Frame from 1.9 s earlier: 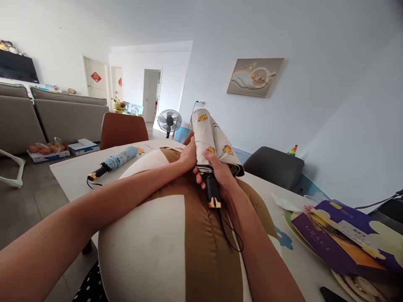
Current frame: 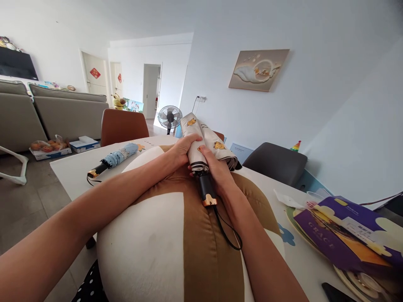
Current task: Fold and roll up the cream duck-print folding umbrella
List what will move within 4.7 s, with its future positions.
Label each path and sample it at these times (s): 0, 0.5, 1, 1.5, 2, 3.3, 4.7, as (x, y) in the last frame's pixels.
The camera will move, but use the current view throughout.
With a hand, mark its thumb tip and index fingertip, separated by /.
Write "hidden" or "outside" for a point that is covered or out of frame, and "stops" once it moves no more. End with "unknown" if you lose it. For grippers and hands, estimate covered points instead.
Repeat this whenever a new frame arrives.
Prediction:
cream duck-print folding umbrella: (200, 151) (204, 149) (202, 150) (204, 154) (206, 162) (200, 155) (222, 151)
left hand: (202, 138)/(203, 137) (207, 136)/(207, 139) (203, 134)/(200, 135) (201, 141)/(196, 136) (238, 144)/(249, 137) (166, 134)/(170, 132) (226, 134)/(218, 131)
right hand: (199, 146)/(197, 151) (193, 152)/(192, 155) (189, 152)/(189, 152) (188, 158)/(191, 161) (189, 159)/(191, 163) (207, 144)/(193, 156) (204, 155)/(208, 157)

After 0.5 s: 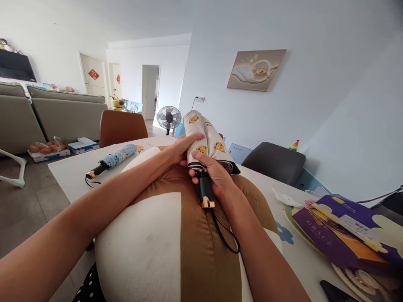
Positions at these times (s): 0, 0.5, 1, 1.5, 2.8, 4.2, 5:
cream duck-print folding umbrella: (201, 149) (200, 151) (202, 154) (204, 162) (198, 155) (220, 151) (206, 149)
left hand: (205, 136)/(205, 139) (200, 135)/(198, 135) (199, 141)/(194, 136) (235, 144)/(246, 136) (164, 134)/(168, 133) (223, 134)/(216, 131) (209, 129)/(211, 134)
right hand: (191, 152)/(190, 155) (187, 152)/(187, 152) (186, 159)/(189, 161) (187, 159)/(189, 163) (204, 144)/(191, 157) (202, 155)/(206, 157) (193, 150)/(196, 156)

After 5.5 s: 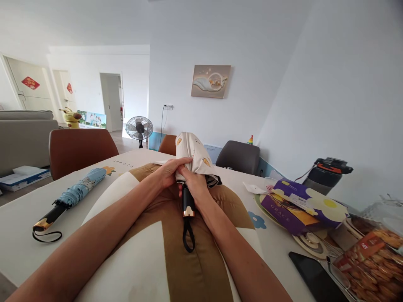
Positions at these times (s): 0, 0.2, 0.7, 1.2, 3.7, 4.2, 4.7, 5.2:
cream duck-print folding umbrella: (191, 159) (189, 158) (180, 164) (185, 164) (175, 156) (183, 157) stops
left hand: (193, 160)/(194, 165) (192, 162)/(193, 166) (183, 162)/(184, 161) (183, 164)/(186, 163) (175, 152)/(180, 152) (154, 140)/(160, 144) (169, 148)/(165, 146) (179, 137)/(188, 144)
right hand: (178, 165)/(181, 169) (177, 165)/(181, 170) (188, 169)/(192, 176) (207, 158)/(209, 164) (173, 167)/(178, 169) (178, 171)/(182, 175) (178, 169)/(182, 176) (174, 172)/(179, 180)

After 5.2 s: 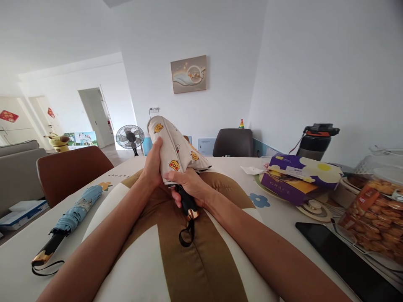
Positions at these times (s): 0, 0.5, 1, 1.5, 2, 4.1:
cream duck-print folding umbrella: (173, 156) (167, 159) (176, 167) (174, 171) (173, 166) (184, 162)
left hand: (162, 136)/(173, 141) (150, 138)/(168, 141) (169, 145)/(167, 135) (200, 161)/(204, 162) (155, 150)/(156, 146) (190, 151)/(180, 142)
right hand: (162, 172)/(170, 180) (159, 176)/(160, 183) (160, 182)/(165, 186) (160, 182)/(166, 187) (159, 183)/(164, 186) (174, 173)/(178, 174)

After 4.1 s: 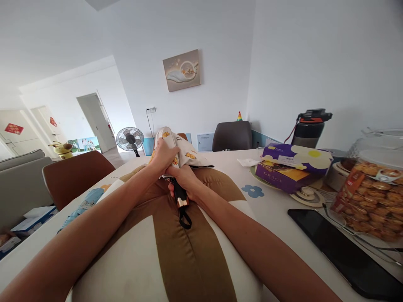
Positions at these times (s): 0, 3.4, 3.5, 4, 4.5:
cream duck-print folding umbrella: (174, 159) (161, 167) (162, 167) (166, 168) (161, 168)
left hand: (179, 149)/(170, 140) (144, 146)/(141, 144) (153, 143)/(152, 135) (185, 156)/(189, 157) (136, 145)/(138, 143)
right hand: (162, 170)/(168, 171) (149, 185)/(158, 186) (149, 186)/(157, 185) (150, 185)/(160, 186) (151, 182)/(159, 185)

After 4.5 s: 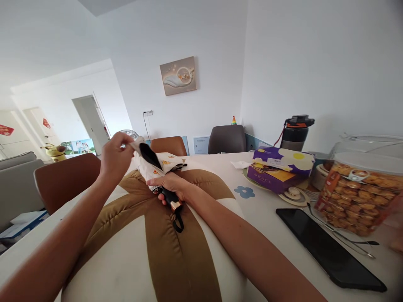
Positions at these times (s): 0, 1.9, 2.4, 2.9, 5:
cream duck-print folding umbrella: (156, 169) (146, 174) (147, 172) (163, 167) (160, 164)
left hand: (132, 147)/(134, 145) (146, 150)/(136, 154) unknown
right hand: (146, 183)/(154, 185) (146, 186)/(152, 185) (146, 185)/(152, 183) (150, 178)/(157, 179) (155, 170)/(161, 181)

